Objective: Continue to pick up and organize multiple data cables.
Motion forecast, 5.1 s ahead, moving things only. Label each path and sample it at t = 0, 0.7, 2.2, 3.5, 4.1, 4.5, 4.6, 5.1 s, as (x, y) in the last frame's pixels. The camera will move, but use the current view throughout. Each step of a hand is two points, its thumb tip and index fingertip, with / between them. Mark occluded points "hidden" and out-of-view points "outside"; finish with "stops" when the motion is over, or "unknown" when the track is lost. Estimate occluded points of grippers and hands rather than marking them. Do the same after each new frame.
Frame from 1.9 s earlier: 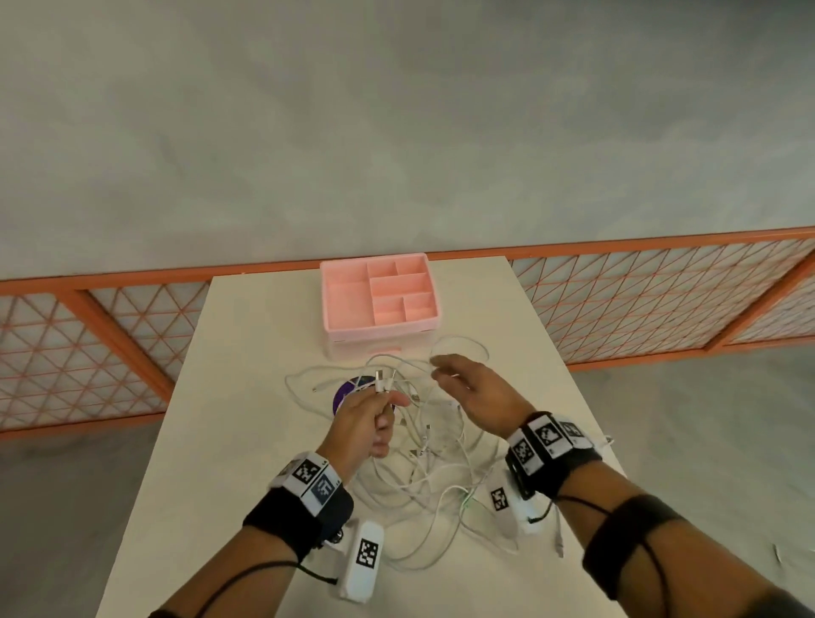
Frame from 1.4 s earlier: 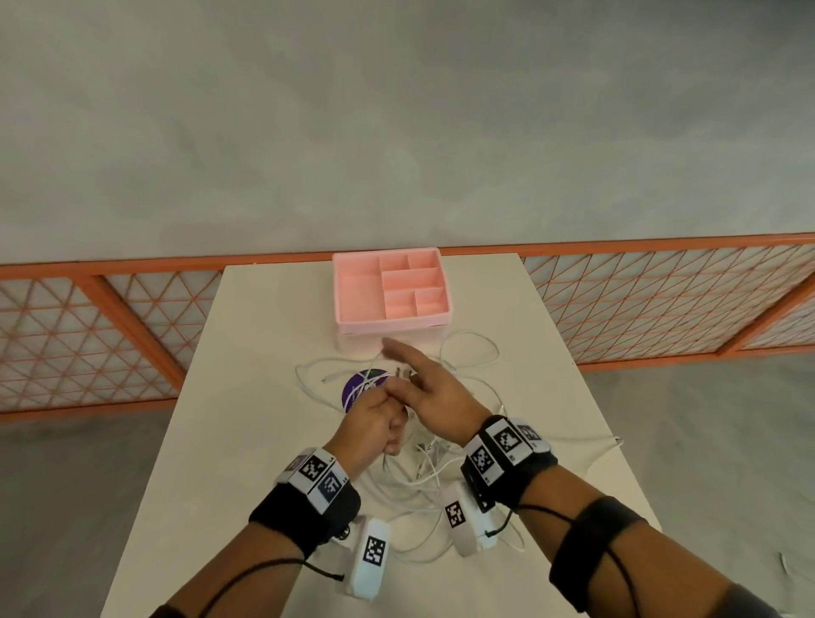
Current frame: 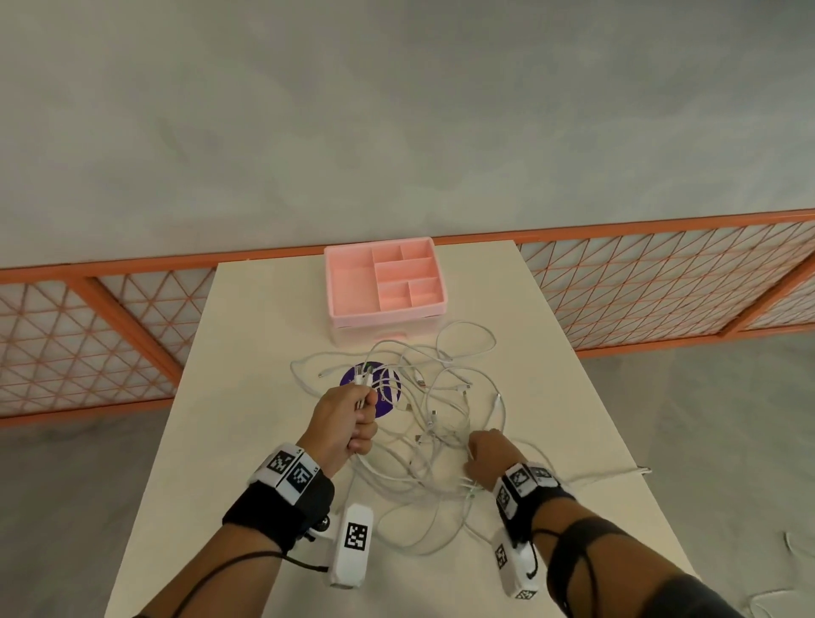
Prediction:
bundle of white data cables: (376, 446) (375, 427) (382, 422) (368, 421) (361, 441) (381, 410) (380, 409) (370, 435)
white data cable: (465, 440) (441, 362) (439, 243) (446, 278) (552, 250) (414, 358) (397, 361) (424, 238)
left hand: (366, 398)/(370, 403) (361, 364)/(371, 372) (372, 352)/(383, 365) (358, 358)/(367, 373) (336, 381)/(345, 395) (367, 334)/(386, 346) (361, 333)/(381, 346) (354, 370)/(368, 387)
right hand: (468, 465)/(473, 462) (437, 320)/(441, 324) (500, 159)/(472, 172) (454, 222)/(449, 249) (663, 153)/(627, 175) (403, 333)/(398, 325) (384, 341)/(387, 346) (459, 159)/(451, 185)

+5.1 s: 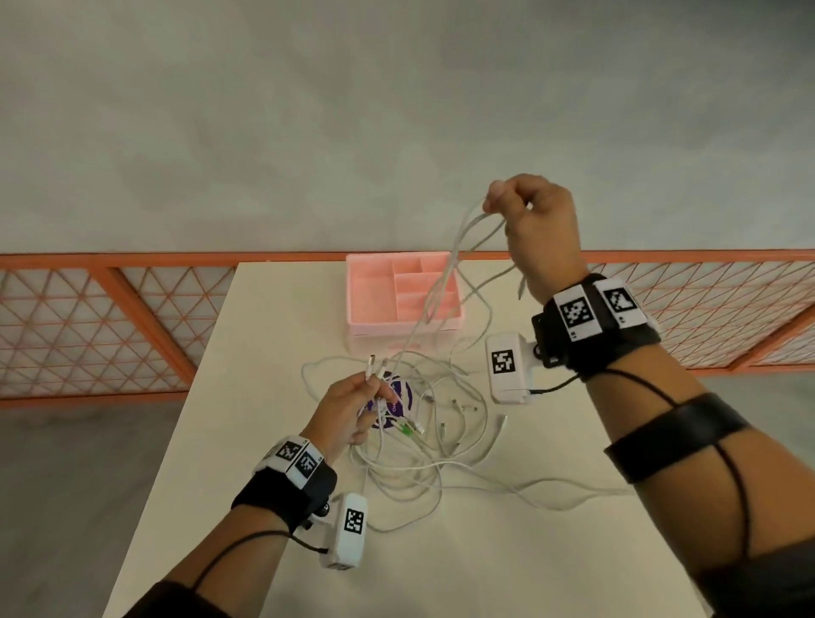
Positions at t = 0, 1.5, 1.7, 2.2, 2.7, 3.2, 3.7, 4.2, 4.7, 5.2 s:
bundle of white data cables: (385, 446) (374, 451) (392, 446) (376, 398) (364, 400) (372, 419) (413, 427) (404, 398) (441, 419) (408, 474)
white data cable: (456, 255) (419, 343) hidden hidden hidden hidden hidden hidden hidden hidden
left hand: (373, 379)/(385, 397) (353, 372)/(369, 379) (379, 367)/(394, 381) (357, 357)/(373, 359) (288, 330)/(299, 329) (310, 345)/(317, 346) (368, 336)/(376, 338) (314, 340)/(318, 339) (277, 357)/(282, 357) (371, 383)/(378, 391)
right hand: (497, 182)/(488, 206) (421, 338)/(417, 351) (397, 359)/(399, 376) (386, 401)/(398, 423) (535, 377)/(535, 394) (657, 366)/(639, 365) (467, 372)/(459, 351) (492, 426)/(515, 446) (650, 438)/(676, 467) (619, 450)/(636, 466)

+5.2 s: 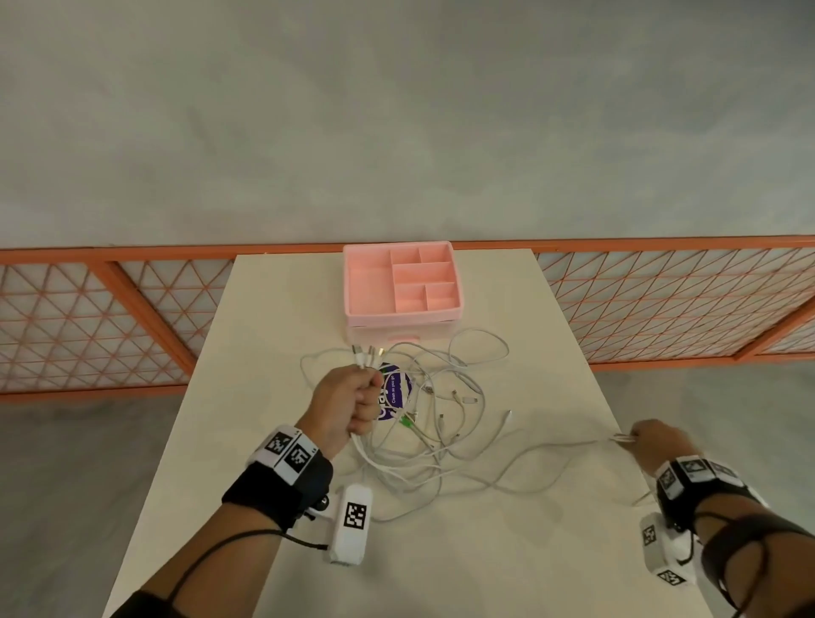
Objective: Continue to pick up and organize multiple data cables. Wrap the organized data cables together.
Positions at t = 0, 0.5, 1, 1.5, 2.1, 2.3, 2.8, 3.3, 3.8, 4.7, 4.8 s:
bundle of white data cables: (407, 465) (405, 464) (406, 457) (391, 482) (393, 431) (394, 428) (378, 431) (392, 430) (384, 438) (386, 428) (379, 433)
white data cable: hidden hidden hidden (475, 443) (417, 388) (414, 357) (455, 284) (412, 363) (415, 329) (401, 359) (397, 352)
left hand: (368, 375)/(375, 383) (392, 381)/(403, 398) (408, 388)/(422, 414) (367, 414)/(373, 421) (403, 361)/(404, 369) (399, 352)/(402, 362) (365, 361)/(367, 369) (389, 357)/(391, 371) (390, 366)/(388, 385) (389, 357)/(394, 370) (384, 362)/(386, 377)
right hand: (621, 440)/(638, 456) (582, 405)/(577, 373) (410, 370)/(410, 380) (494, 439)/(485, 439) (415, 381)/(418, 389) (413, 341)/(417, 351) (529, 252)/(521, 260) (411, 361)/(411, 361) (427, 315)/(434, 324) (392, 359)/(398, 369) (402, 340)/(405, 352)

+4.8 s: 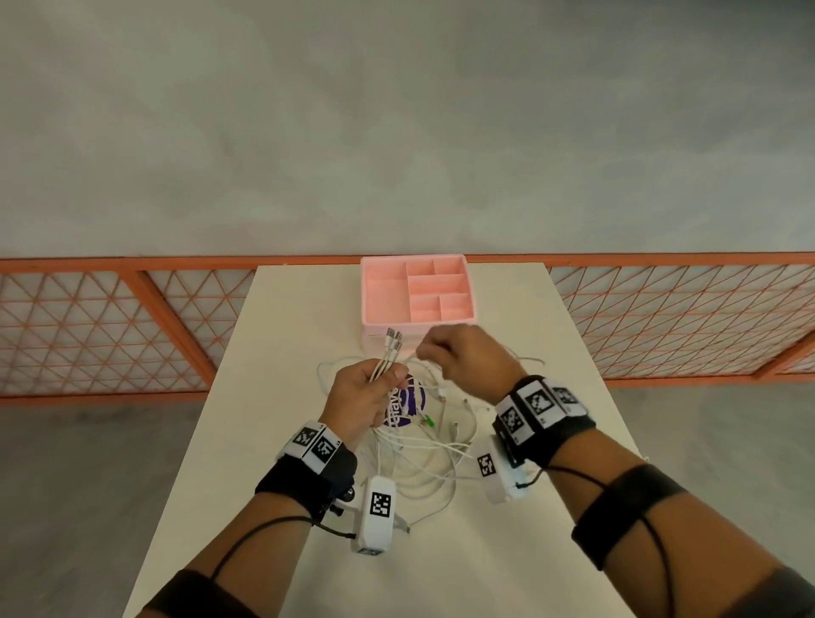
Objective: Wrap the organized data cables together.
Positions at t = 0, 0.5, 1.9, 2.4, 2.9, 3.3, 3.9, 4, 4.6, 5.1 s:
bundle of white data cables: (395, 436) (393, 448) (403, 422) (411, 414) (404, 421) (382, 388) (423, 384) (437, 386) (417, 455) (384, 432)
white data cable: (414, 357) (521, 277) hidden hidden hidden hidden hidden hidden hidden hidden
left hand: (401, 367)/(403, 381) (388, 380)/(391, 391) (400, 357)/(414, 368) (398, 360)/(412, 375) (402, 368)/(410, 377) (359, 338)/(370, 340) (281, 331)/(291, 329) (285, 337)/(294, 337) (329, 362)/(341, 365) (347, 368)/(357, 370)
right hand: (419, 345)/(421, 358) (601, 226)/(580, 226) (405, 369)/(413, 378) (418, 343)/(411, 321) (411, 352)/(386, 338) (382, 396)/(389, 411) (573, 402)/(605, 420) (628, 387)/(652, 405) (595, 461)/(606, 474) (364, 453)/(369, 430)

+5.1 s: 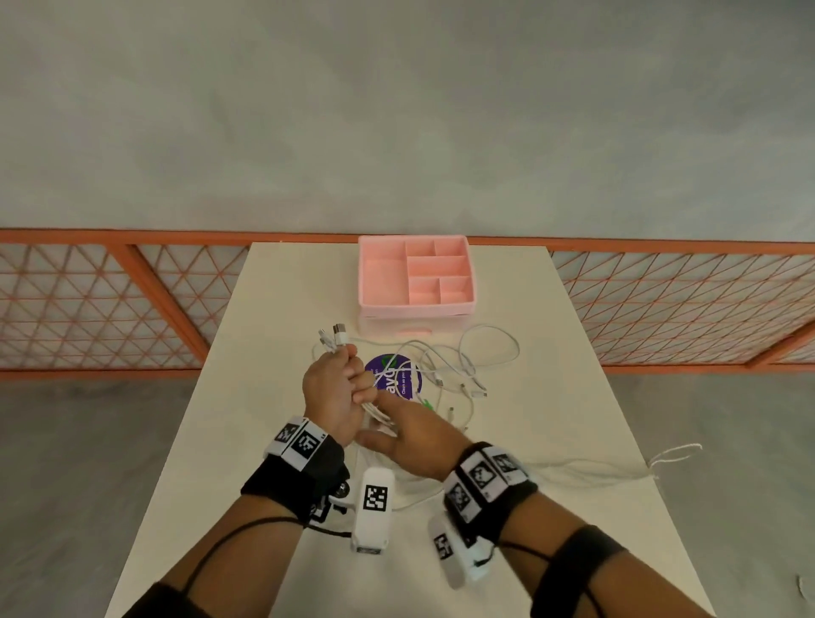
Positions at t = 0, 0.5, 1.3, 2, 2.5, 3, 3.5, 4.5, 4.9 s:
bundle of white data cables: (379, 417) (387, 468) (373, 460) (396, 433) (394, 431) (392, 425) (398, 402) (406, 422) (394, 415)
white data cable: hidden hidden (414, 431) (445, 291) (392, 354) (388, 373) (469, 397) (436, 294) (408, 335)
left hand: (343, 351)/(354, 353) (317, 384)/(329, 385) (351, 387)/(362, 394) (373, 350)/(382, 360) (379, 351)/(391, 368) (364, 341)/(378, 365) (314, 301)/(332, 329) (425, 368)/(413, 365) (404, 344)/(390, 342)
right hand: (359, 438)/(365, 414) (426, 499)/(460, 514) (425, 443)/(426, 439) (443, 262)/(451, 278) (394, 348)/(399, 356) (394, 380)/(390, 367) (479, 414)/(472, 420) (474, 263)/(465, 269) (404, 405)/(407, 410)

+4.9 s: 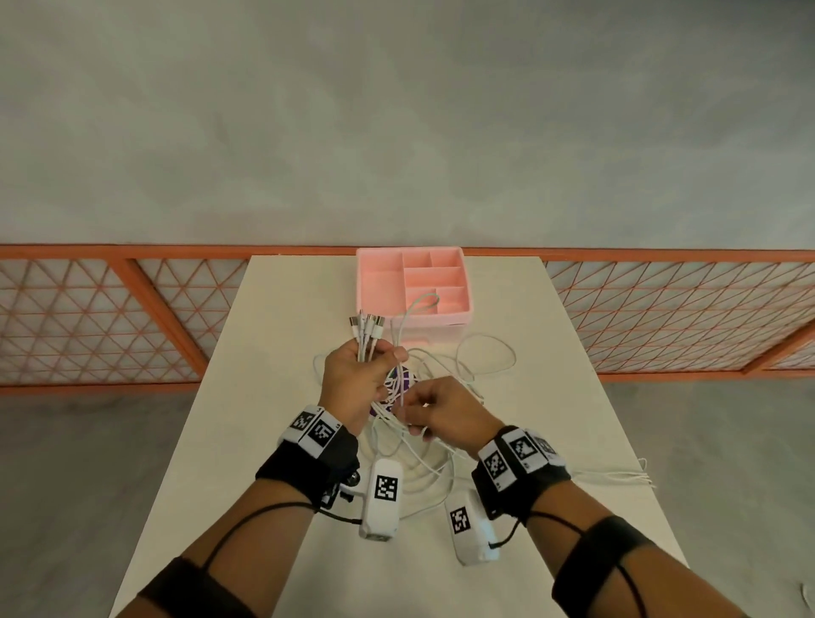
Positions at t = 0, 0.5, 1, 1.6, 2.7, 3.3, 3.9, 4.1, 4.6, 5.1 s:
bundle of white data cables: (392, 423) (408, 451) (398, 421) (407, 433) (413, 429) (412, 437) (378, 408) (396, 415) (429, 402) (408, 454)
white data cable: (405, 344) (444, 293) (422, 336) (539, 385) (509, 385) (538, 408) hidden hidden hidden hidden
left hand: (401, 353)/(387, 351) (421, 399)/(411, 396) (399, 349)/(389, 348) (395, 368)/(381, 365) (333, 331)/(345, 358) (338, 338)/(348, 365) (332, 316)/(347, 341) (296, 323)/(317, 346) (277, 320)/(298, 342) (353, 354)/(352, 376)
right hand: (402, 413)/(405, 418) (483, 249)/(477, 255) (397, 381)/(399, 391) (603, 416)/(628, 395) (548, 385)/(551, 396) (651, 419)/(638, 421) (385, 429)/(396, 434) (456, 447)/(469, 457) (579, 425)/(597, 443) (564, 467)/(575, 471)

